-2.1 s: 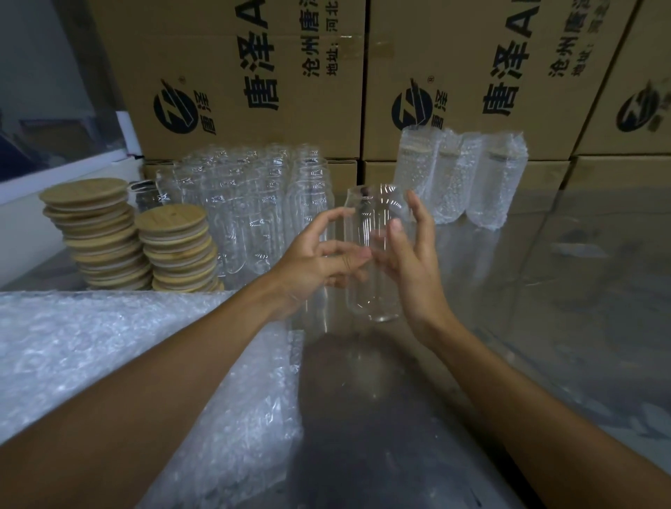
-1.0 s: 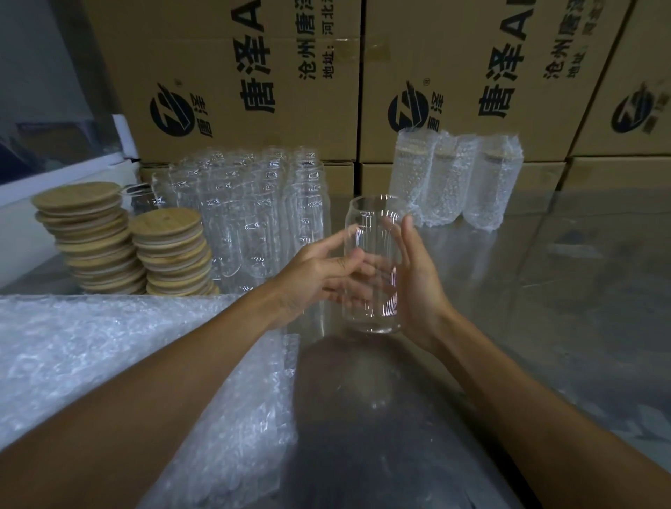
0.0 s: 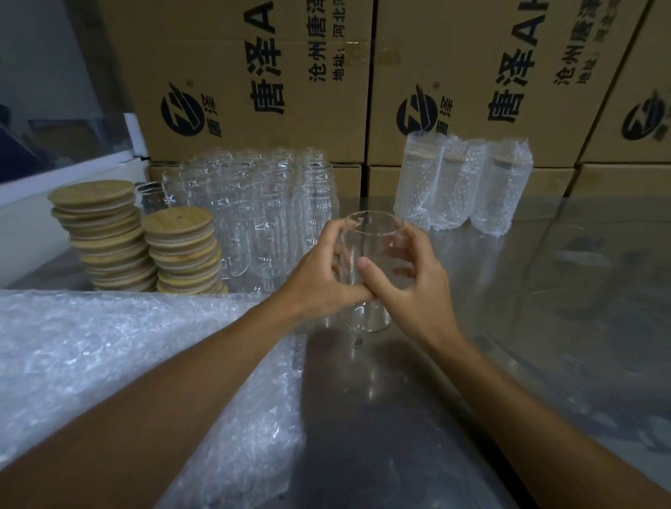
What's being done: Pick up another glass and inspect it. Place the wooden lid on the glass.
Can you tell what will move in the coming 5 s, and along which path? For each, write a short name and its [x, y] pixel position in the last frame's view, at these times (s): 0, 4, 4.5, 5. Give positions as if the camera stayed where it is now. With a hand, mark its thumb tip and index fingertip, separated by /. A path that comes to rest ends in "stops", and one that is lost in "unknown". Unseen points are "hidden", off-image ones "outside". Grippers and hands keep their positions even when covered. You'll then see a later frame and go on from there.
clear drinking glass: [370, 271] hidden [356, 271] [367, 273]
round wooden lid: [177, 220] [362, 216] [362, 217] [382, 211]
right hand: [364, 259]/[387, 218] [335, 222]/[346, 205] [342, 257]/[355, 194] [344, 277]/[369, 239]

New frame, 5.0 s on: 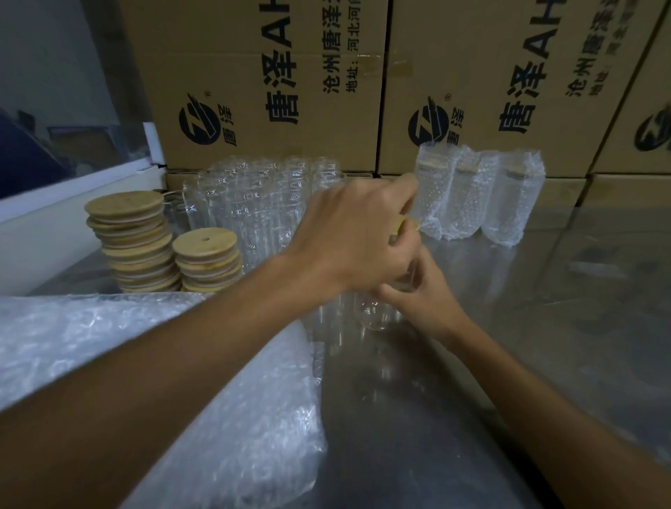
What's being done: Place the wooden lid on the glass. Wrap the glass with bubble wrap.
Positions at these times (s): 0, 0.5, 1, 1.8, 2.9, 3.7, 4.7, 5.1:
clear drinking glass: [386, 283] [387, 276] [388, 275] [412, 266] [418, 251] [418, 251] [461, 249] [434, 260]
round wooden lid: [401, 224] [393, 223] [392, 223] [415, 215] [425, 208] [425, 208] [498, 221] [483, 239]
bubble wrap pouch: hidden [225, 349] [226, 360] [312, 286] [346, 291] [351, 302] [356, 313] [353, 316]
left hand: [404, 217]/[398, 218] [271, 309]/[263, 295] [260, 330]/[268, 305] [356, 235]/[367, 258] [386, 300]/[373, 263] [349, 270]/[351, 271] [369, 278]/[365, 287] [369, 279]/[363, 287]
right hand: [362, 287]/[384, 249] [369, 297]/[387, 273] [363, 313]/[388, 283] [383, 293]/[413, 263] [385, 297]/[380, 297] [409, 279]/[415, 296] [421, 263]/[433, 265] [430, 257]/[406, 266]

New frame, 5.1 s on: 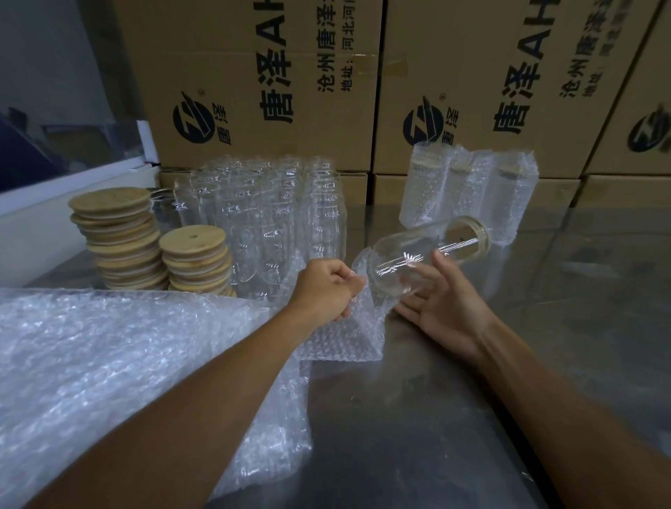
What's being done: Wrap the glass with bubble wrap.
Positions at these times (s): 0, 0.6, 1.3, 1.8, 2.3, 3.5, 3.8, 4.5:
clear drinking glass: [425, 258] [419, 261] [380, 291] [398, 279] [410, 265] [374, 272] [382, 278] [370, 277]
round wooden lid: [473, 237] [463, 230] [397, 282] [419, 238] [427, 211] [372, 218] [391, 223] [361, 226]
bubble wrap pouch: [344, 315] [352, 307] [349, 304] [374, 302] [391, 293] [372, 262] [378, 266] [369, 262]
left hand: [361, 278]/[355, 286] [347, 268]/[350, 274] [352, 258]/[355, 268] [349, 278]/[362, 280] [369, 271]/[371, 278] [389, 251]/[346, 218] [392, 257]/[373, 230] [388, 244]/[361, 212]
right hand: [420, 255]/[398, 265] [391, 281]/[395, 266] [359, 333]/[362, 263] [370, 295]/[386, 274] [401, 257]/[417, 244] [391, 261]/[419, 202] [366, 285]/[397, 228] [352, 339]/[364, 261]

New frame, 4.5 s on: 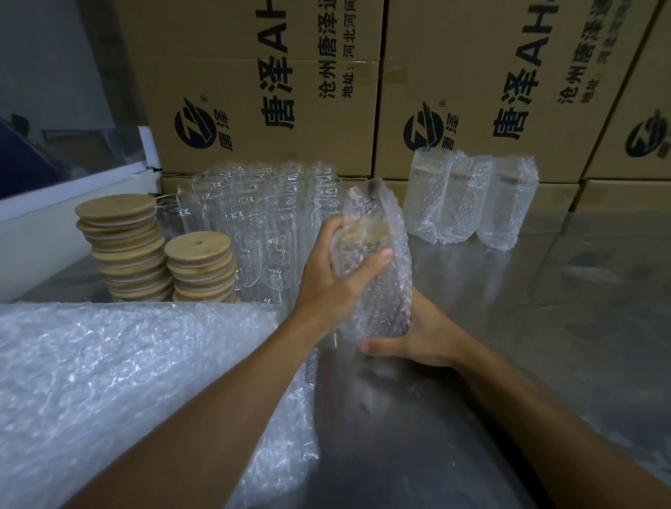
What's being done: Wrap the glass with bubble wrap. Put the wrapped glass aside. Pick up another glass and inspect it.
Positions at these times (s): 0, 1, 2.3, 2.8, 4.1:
clear drinking glass: [375, 283] [381, 211] [394, 200] stops
round wooden lid: [366, 232] [379, 175] [397, 171] stops
bubble wrap pouch: [374, 268] [379, 204] [394, 195] stops
clear drinking glass: [330, 236] [330, 236] [330, 236] [332, 242] [366, 270]
left hand: [393, 250]/[366, 218] [404, 354]/[384, 324] [405, 355]/[384, 321] [345, 307]/[348, 292] [395, 291]/[350, 244]
right hand: [357, 345]/[368, 266] [363, 235]/[394, 226] [386, 224]/[406, 224] [348, 233]/[338, 247] [389, 264]/[374, 259]

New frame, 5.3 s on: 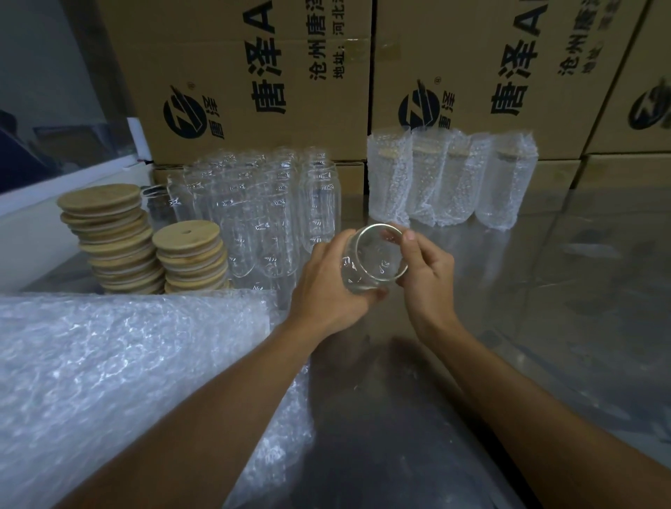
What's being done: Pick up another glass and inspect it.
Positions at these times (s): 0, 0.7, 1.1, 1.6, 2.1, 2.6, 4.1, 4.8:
clear drinking glass: [372, 258] [379, 267] [378, 264] [366, 254] [389, 266] [366, 245] [387, 263] [380, 255]
left hand: [392, 293]/[363, 231] [381, 292]/[369, 240] [377, 292]/[356, 234] [401, 285]/[361, 237] [392, 296]/[364, 236] [395, 274]/[389, 249] [389, 241]/[357, 221] [367, 232]/[355, 248]
right hand: [407, 233]/[386, 230] [354, 257]/[393, 236] [357, 255]/[385, 235] [402, 237]/[387, 237] [371, 234]/[382, 240] [382, 238]/[381, 210] [413, 227]/[367, 237] [410, 218]/[395, 228]

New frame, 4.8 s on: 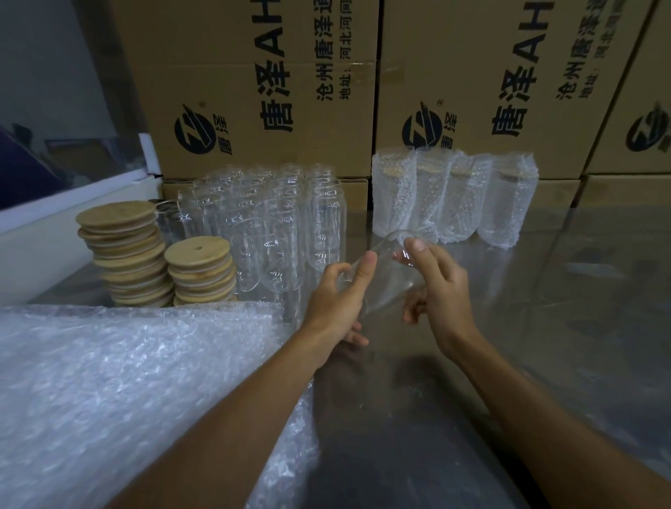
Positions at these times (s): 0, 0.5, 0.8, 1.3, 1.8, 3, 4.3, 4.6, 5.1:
clear drinking glass: [386, 273] [386, 278] [378, 278] [387, 278] [395, 274] [374, 259] [389, 277] stops
left hand: [374, 250]/[360, 264] [384, 258]/[356, 255] [377, 249]/[353, 262] [385, 257]/[360, 258] [377, 256]/[369, 258] [372, 257]/[356, 231] [405, 268]/[374, 235] [375, 257]/[381, 246] [385, 254]/[388, 234]
right hand: [416, 238]/[401, 247] [447, 246]/[410, 258] [415, 243]/[407, 242] [434, 241]/[414, 261] [452, 241]/[422, 240] [366, 279]/[388, 220] [405, 237]/[422, 209] [417, 233]/[382, 225] [429, 235]/[419, 213]

